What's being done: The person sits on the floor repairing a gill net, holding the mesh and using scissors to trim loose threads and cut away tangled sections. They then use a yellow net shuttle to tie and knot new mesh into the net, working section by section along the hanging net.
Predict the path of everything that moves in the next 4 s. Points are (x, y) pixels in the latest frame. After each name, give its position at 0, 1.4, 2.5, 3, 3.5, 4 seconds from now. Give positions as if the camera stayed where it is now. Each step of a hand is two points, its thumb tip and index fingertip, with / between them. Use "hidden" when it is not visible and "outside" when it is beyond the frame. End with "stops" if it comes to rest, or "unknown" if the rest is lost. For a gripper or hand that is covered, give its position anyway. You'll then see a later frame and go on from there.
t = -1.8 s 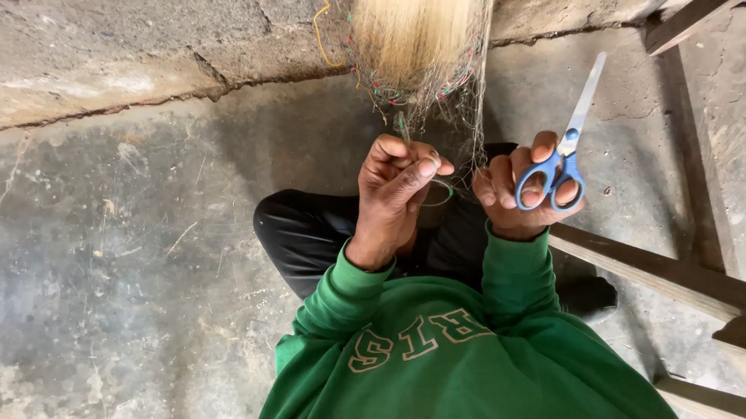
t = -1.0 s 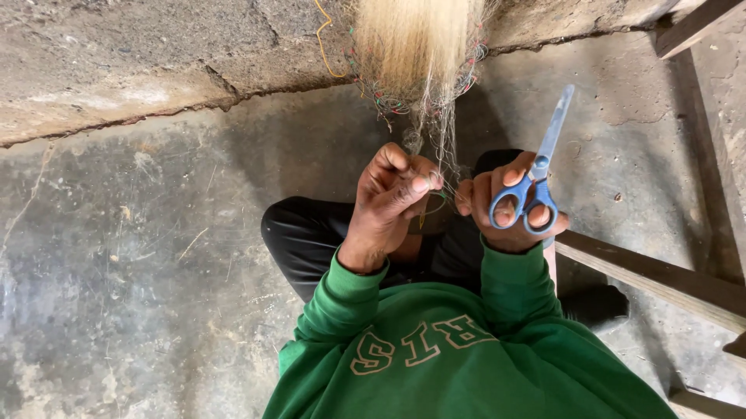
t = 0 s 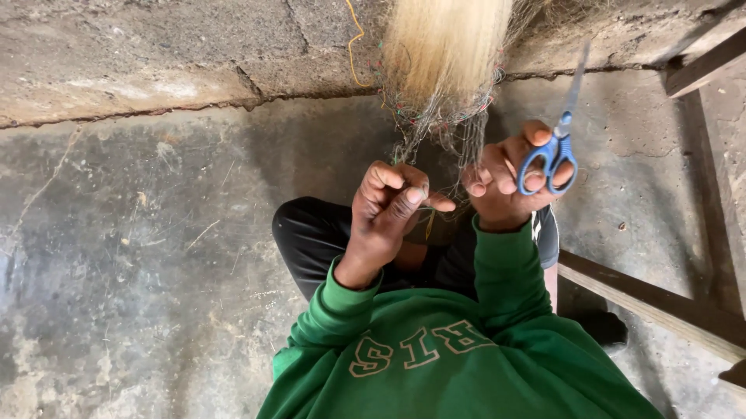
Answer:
blue-handled scissors: (561, 133) (561, 151) (524, 159) (502, 219) (487, 222) (475, 215)
pale gill net: (443, 70) (430, 79) (427, 73) (425, 74) (418, 80) (412, 82)
left hand: (413, 192)/(399, 192) (420, 191)/(396, 181) (390, 194)/(372, 194) (376, 189)/(360, 193) (376, 195)/(364, 202) (371, 198)/(362, 205)
right hand: (573, 173)/(544, 137) (569, 195)/(543, 157) (537, 207)/(506, 171) (511, 254)/(484, 221) (510, 238)/(478, 210) (493, 231)/(466, 202)

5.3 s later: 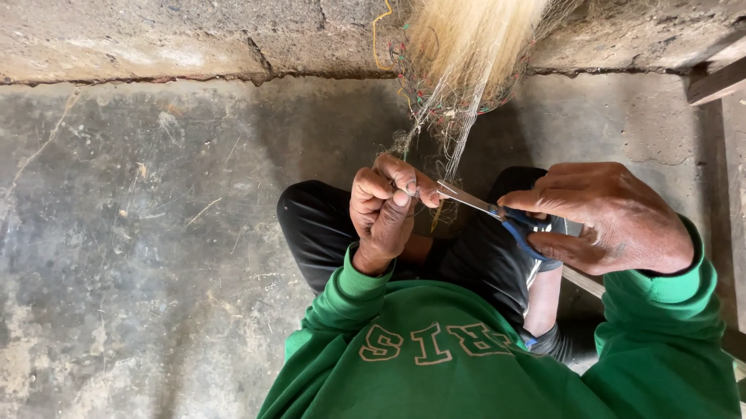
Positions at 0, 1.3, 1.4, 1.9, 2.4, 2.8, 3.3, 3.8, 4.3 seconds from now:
blue-handled scissors: (500, 214) (501, 210) (506, 208) (494, 224) (489, 217) (492, 210) (497, 233) stops
pale gill net: (464, 70) (466, 63) (462, 62) (454, 57) (451, 56) (450, 54) stops
left hand: (402, 194)/(386, 203) (406, 191)/(395, 200) (405, 187)/(394, 198) (407, 187)/(391, 196) (405, 188)/(391, 198) (406, 184)/(393, 194) (412, 183)/(401, 197) (417, 187)/(413, 198) (418, 190)/(418, 197)
right hand: (528, 236)/(503, 200) (525, 225)/(502, 197) (527, 227)/(504, 193) (537, 259)/(490, 225) (524, 244)/(484, 213) (505, 232)/(484, 208) (519, 269)/(490, 234) (526, 266)/(494, 239) (529, 246)/(492, 239)

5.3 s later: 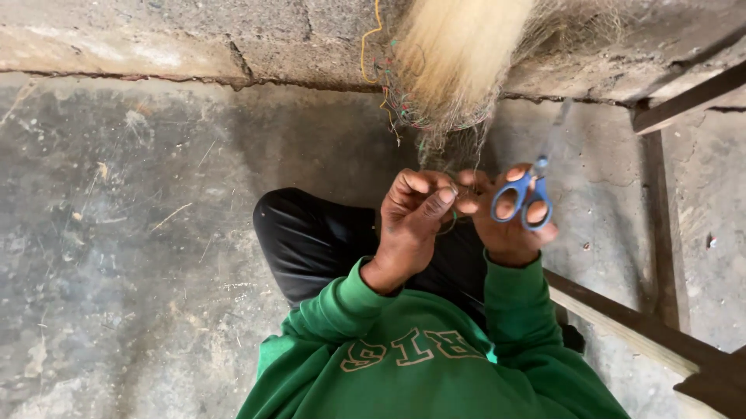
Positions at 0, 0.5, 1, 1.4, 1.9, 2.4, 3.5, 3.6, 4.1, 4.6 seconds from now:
blue-handled scissors: (536, 175) (597, 172) (589, 176) (612, 184) (617, 186) (607, 190) (548, 176) (547, 176) (481, 210) (419, 245)
pale gill net: (450, 72) (467, 88) (469, 100) (470, 97) (467, 103) (468, 93) (479, 52) (481, 54) (467, 59) (480, 38)
left hand: (446, 195)/(427, 194) (440, 205)/(431, 201) (428, 204)/(420, 203) (439, 208)/(426, 201) (440, 206)/(434, 206) (451, 204)/(447, 203) (362, 156)/(353, 145) (355, 156)/(346, 145) (404, 143)/(390, 123) (469, 165)/(470, 153)
right hand: (542, 207)/(513, 173) (608, 211)/(582, 170) (600, 212)/(573, 175) (616, 220)/(591, 187) (620, 224)/(595, 191) (612, 227)/(587, 194) (558, 216)/(530, 184) (555, 215)/(528, 182) (472, 258)/(451, 207) (411, 297)/(401, 245)

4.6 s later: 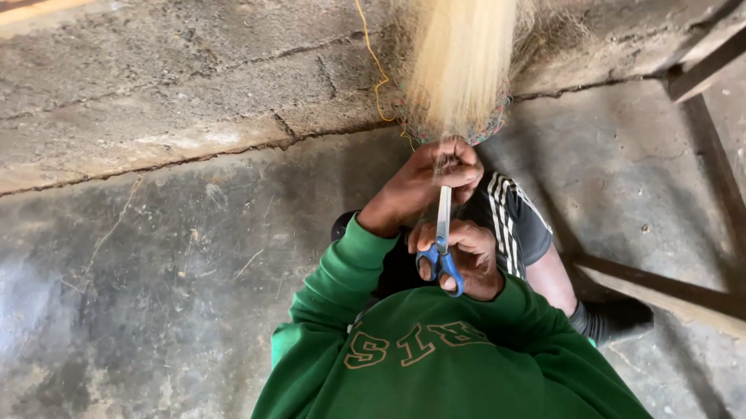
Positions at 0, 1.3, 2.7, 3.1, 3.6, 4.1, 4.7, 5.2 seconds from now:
blue-handled scissors: (442, 244) (483, 213) (547, 219) (564, 221) (553, 215) (543, 211) (519, 203) (515, 207)
pale gill net: (457, 81) (460, 53) (471, 104) (485, 109) (482, 97) (476, 84) (463, 81) (463, 79)
left hand: (475, 174)/(474, 165) (406, 133)/(385, 95) (434, 187)/(405, 131) (443, 197)/(417, 134) (445, 206)/(420, 135) (451, 204)/(414, 133) (442, 200)/(402, 140) (449, 199)/(399, 136)
right hand: (442, 286)/(428, 247) (490, 253)/(461, 220) (561, 256)/(531, 230) (571, 259)/(543, 237) (568, 253)/(537, 229) (560, 249)/(527, 225) (539, 237)/(505, 216) (527, 244)/(493, 215)

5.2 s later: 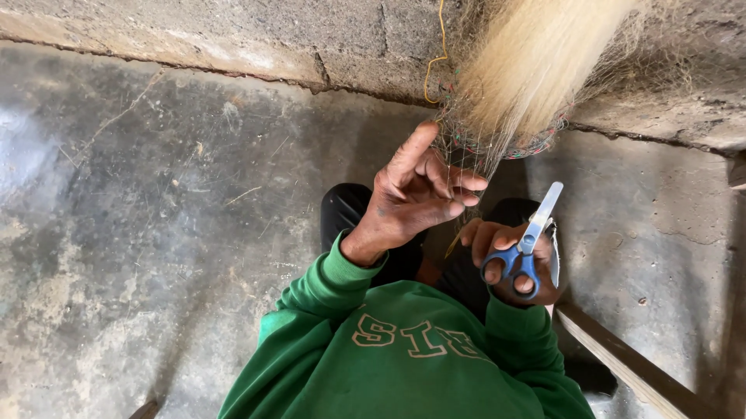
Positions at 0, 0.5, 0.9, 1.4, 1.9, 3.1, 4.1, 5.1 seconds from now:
blue-handled scissors: (526, 244) (513, 228) (484, 273) (474, 257) (470, 254) (474, 256) (466, 250) (602, 158)
pale gill net: (527, 84) (521, 78) (527, 84) (525, 85) (531, 85) (534, 80) (538, 75) (549, 69)
left hand: (458, 212)/(430, 125) (460, 208)/(426, 129) (462, 205)/(429, 131) (466, 207)/(434, 140) (467, 208)/(435, 138) (462, 204)/(426, 132) (466, 203)/(424, 138) (460, 197)/(414, 105)
right hand: (521, 287)/(499, 244) (504, 269)/(490, 224) (512, 319)/(459, 275) (496, 297)/(463, 262) (486, 293)/(460, 260) (496, 298)/(464, 263) (481, 292)/(458, 255) (620, 214)/(569, 154)

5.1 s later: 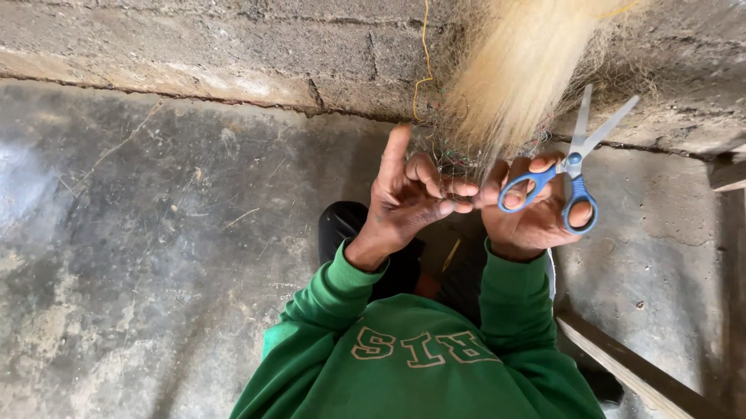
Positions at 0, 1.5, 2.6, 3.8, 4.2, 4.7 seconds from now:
blue-handled scissors: (574, 164) (547, 173) (568, 169) (487, 210) (479, 205) (475, 214)
pale gill net: (519, 87) (507, 87) (505, 100) (477, 140) (497, 104) (500, 97)
left hand: (447, 207)/(400, 124) (436, 196)/(426, 132) (467, 205)/(468, 169) (416, 184)/(415, 175) (440, 196)/(433, 180) (439, 197)/(434, 183)
right hand: (595, 216)/(544, 162) (562, 233)/(527, 180) (569, 232)/(533, 183) (485, 226)/(495, 221) (463, 221)/(465, 217) (438, 254)/(445, 256)

